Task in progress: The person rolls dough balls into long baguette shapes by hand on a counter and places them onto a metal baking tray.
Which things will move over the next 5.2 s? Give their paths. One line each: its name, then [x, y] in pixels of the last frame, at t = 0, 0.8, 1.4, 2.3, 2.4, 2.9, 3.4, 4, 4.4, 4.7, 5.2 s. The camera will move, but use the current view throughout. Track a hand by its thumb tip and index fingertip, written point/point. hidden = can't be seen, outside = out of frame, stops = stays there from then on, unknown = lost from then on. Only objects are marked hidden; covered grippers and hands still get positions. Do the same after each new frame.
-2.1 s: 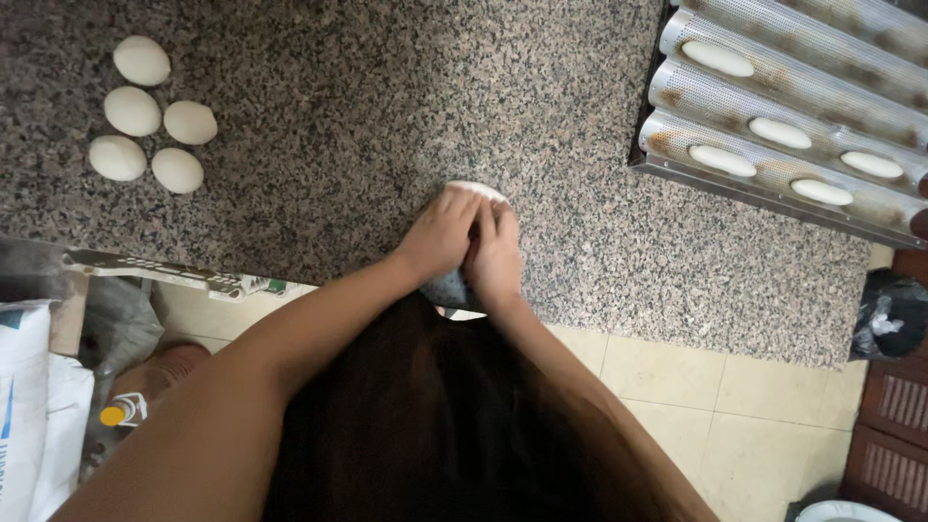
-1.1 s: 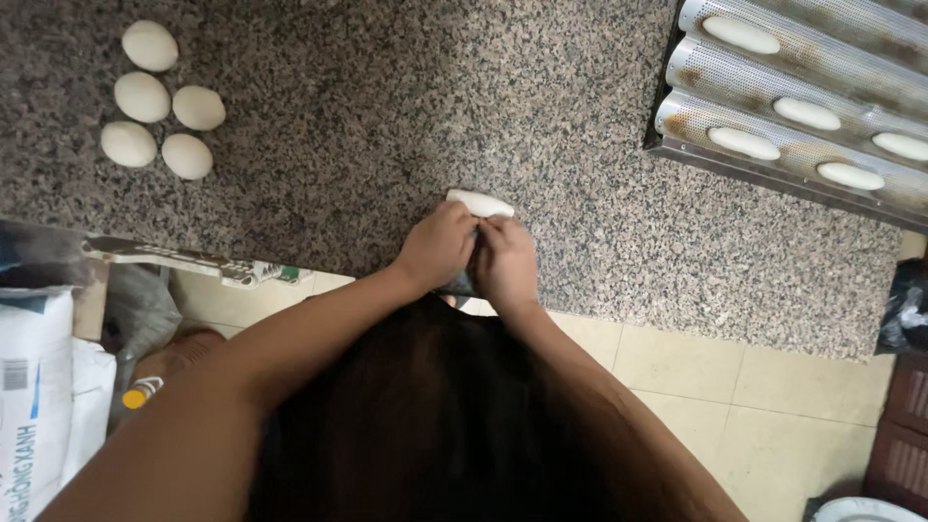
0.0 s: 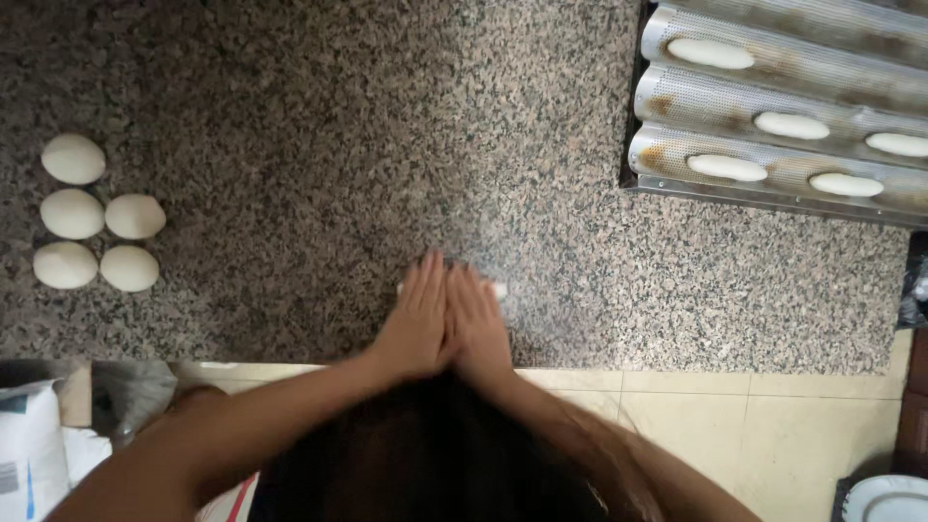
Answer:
white dough piece: [452, 291] [459, 221] [469, 208] [471, 300] [484, 305] [636, 274] [826, 192] [839, 83] [826, 89] stops
left hand: [470, 311]/[449, 249] [474, 171]/[440, 117] [487, 179]/[452, 109] [436, 318]/[441, 298] [450, 320]/[456, 300] [626, 293]/[624, 272] [835, 210]/[837, 184] [831, 87]/[833, 66] [813, 79]/[813, 54] [812, 136]/[816, 120] [472, 224]/[470, 211]
right hand: [437, 318]/[450, 251] [464, 169]/[488, 126] [468, 165]/[491, 109] [502, 332]/[502, 313] [517, 336]/[514, 317] [676, 300]/[670, 269] [871, 207]/[863, 182] [890, 93]/[886, 73] [901, 98]/[905, 73] [903, 154]/[898, 144] [629, 221]/[632, 220]

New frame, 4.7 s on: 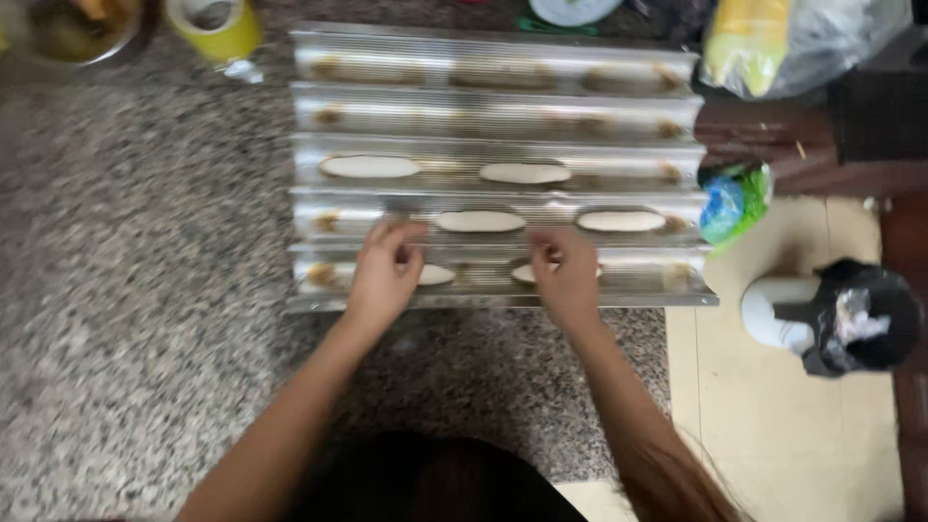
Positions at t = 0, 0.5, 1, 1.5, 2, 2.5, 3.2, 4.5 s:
white dough piece: outside outside outside outside outside outside [71, 438] [125, 367]
left hand: [418, 249]/[421, 233] [51, 405]/[64, 390] outside outside outside outside outside/[94, 407] [117, 414]/[104, 380]
right hand: [536, 244]/[532, 234] [227, 371]/[230, 369] outside outside outside outside [20, 427]/[44, 420] [153, 401]/[141, 368]

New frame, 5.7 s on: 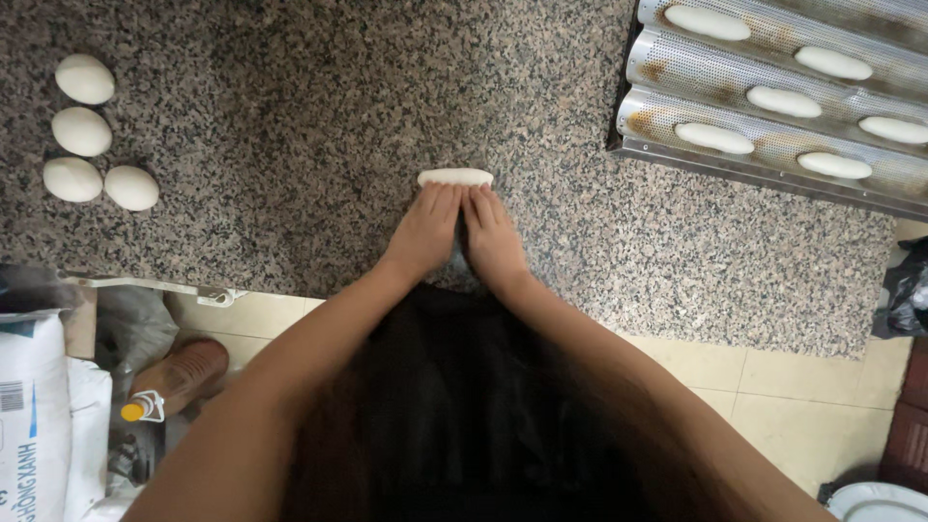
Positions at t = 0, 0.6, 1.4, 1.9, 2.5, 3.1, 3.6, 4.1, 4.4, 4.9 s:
white dough piece: [455, 178] [457, 186] [458, 203] hidden hidden [456, 191] [458, 219] [460, 245] [503, 252] [686, 253]
left hand: [452, 222]/[459, 190] [453, 235]/[458, 196] [453, 247]/[457, 212] [472, 199]/[452, 152] [469, 150]/[449, 101] [475, 205]/[464, 157] [484, 168]/[466, 100] [431, 259]/[436, 226] [473, 273]/[469, 258] [668, 268]/[670, 251]
right hand: [473, 226]/[467, 190] [472, 235]/[469, 199] [471, 249]/[468, 216] [459, 209]/[465, 165] [458, 154]/[465, 104] [450, 208]/[459, 164] [460, 151]/[478, 98] [485, 263]/[488, 233] [531, 272]/[527, 251] [725, 285]/[720, 251]

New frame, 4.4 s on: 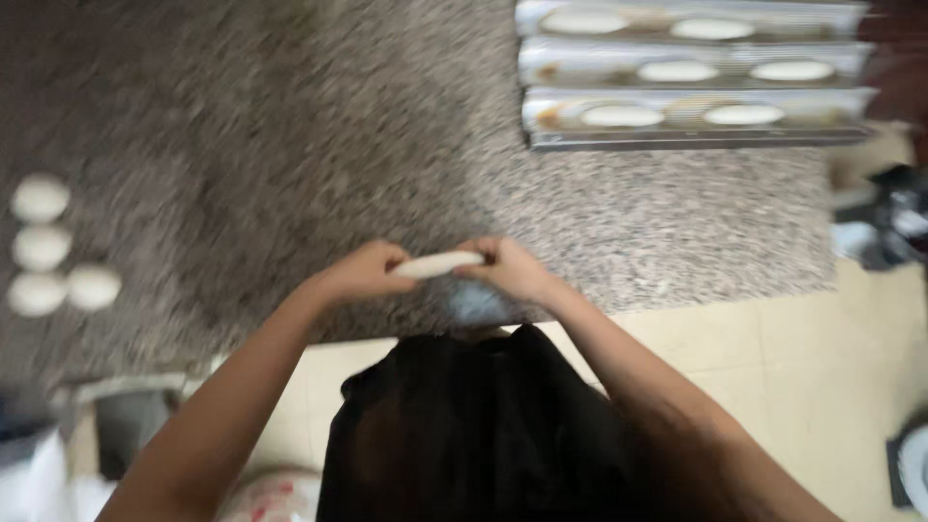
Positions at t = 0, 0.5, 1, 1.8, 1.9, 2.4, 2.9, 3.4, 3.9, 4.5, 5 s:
white dough piece: [712, 29] [712, 29] [712, 29] [712, 29] [712, 29] [719, 51] [721, 46] [735, 20] stops
white dough piece: [436, 264] [603, 227] [818, 138] [825, 48] [821, 47] [825, 58] [825, 58] [828, 46] [824, 51] [848, 14] [848, 14]
left hand: [409, 287]/[407, 277] [584, 243]/[586, 229] [825, 142]/[824, 115] [814, 52]/[820, 26] [796, 52]/[802, 26] [714, 54]/[722, 29] [697, 55]/[703, 33] [800, 59]/[804, 36] [788, 54]/[797, 40] [713, 140]/[715, 119] [406, 181]/[400, 156]
right hand: [458, 274]/[453, 257] [639, 246]/[628, 217] [846, 154]/[839, 134] [855, 55]/[854, 37] [860, 55]/[865, 35] [747, 61]/[746, 43] [745, 57]/[746, 41] [845, 59]/[848, 41] [833, 62]/[836, 48] [764, 105]/[759, 97] [498, 140]/[489, 129]

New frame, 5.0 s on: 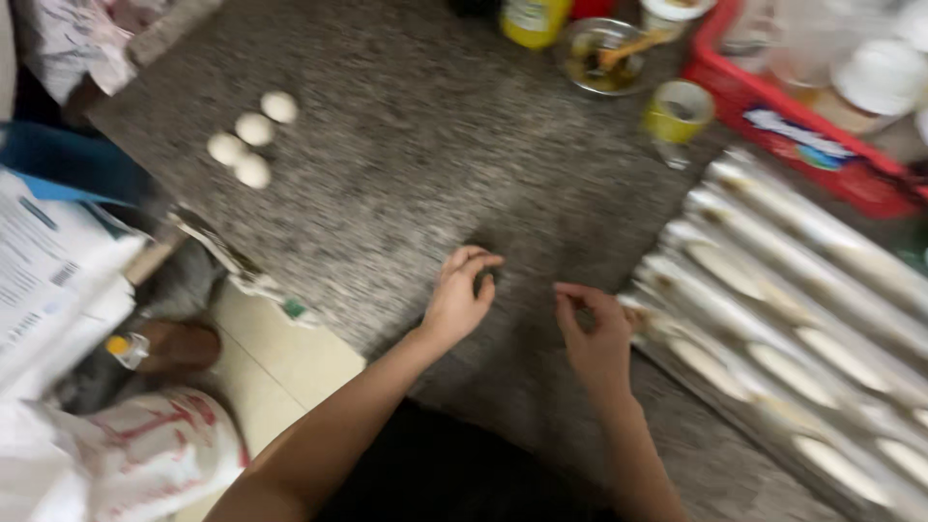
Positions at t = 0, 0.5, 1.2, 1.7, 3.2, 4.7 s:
white dough piece: [252, 171] [258, 174] [368, 225] [422, 229] [490, 196] [456, 238]
left hand: [487, 277]/[495, 259] [275, 178]/[265, 186] [418, 252]/[430, 248] [449, 236]/[465, 245] [456, 299]/[450, 282] [471, 288]/[486, 275]
right hand: [563, 297]/[563, 285] [366, 245]/[369, 238] [443, 244]/[429, 249] [479, 249]/[485, 246] [516, 254]/[513, 237] [479, 309]/[491, 279]

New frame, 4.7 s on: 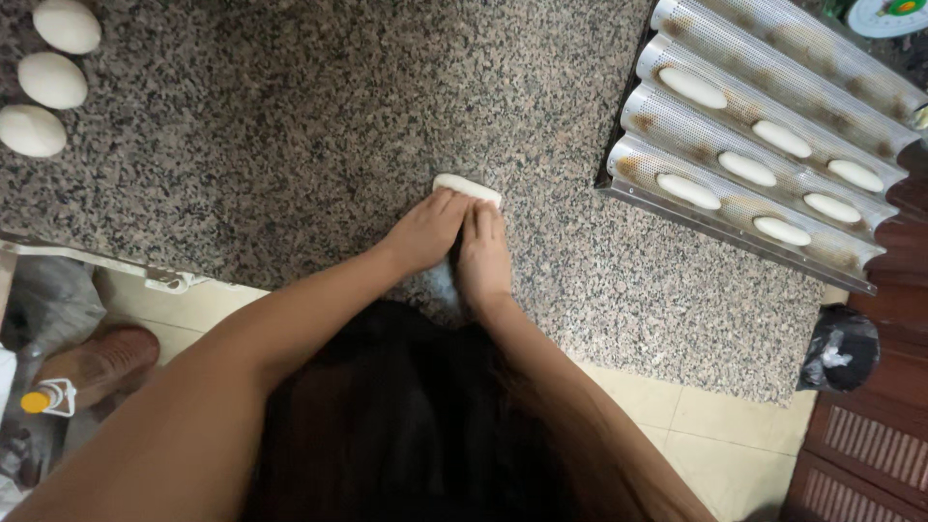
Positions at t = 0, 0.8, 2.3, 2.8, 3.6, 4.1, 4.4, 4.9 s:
white dough piece: [468, 190] [468, 201] [483, 212] hidden hidden [488, 199] [464, 256] [541, 239]
left hand: [461, 222]/[472, 201] [448, 216]/[459, 198] [478, 177]/[483, 163] [489, 208]/[478, 156] [514, 172]/[507, 103] [509, 179]/[506, 117] [438, 273]/[453, 222] [506, 246]/[508, 236]
right hand: [469, 238]/[474, 202] [490, 228]/[482, 201] [500, 196]/[497, 177] [471, 208]/[504, 170] [497, 160]/[521, 124] [497, 162]/[536, 127] [470, 283]/[491, 245] [560, 264]/[560, 241]

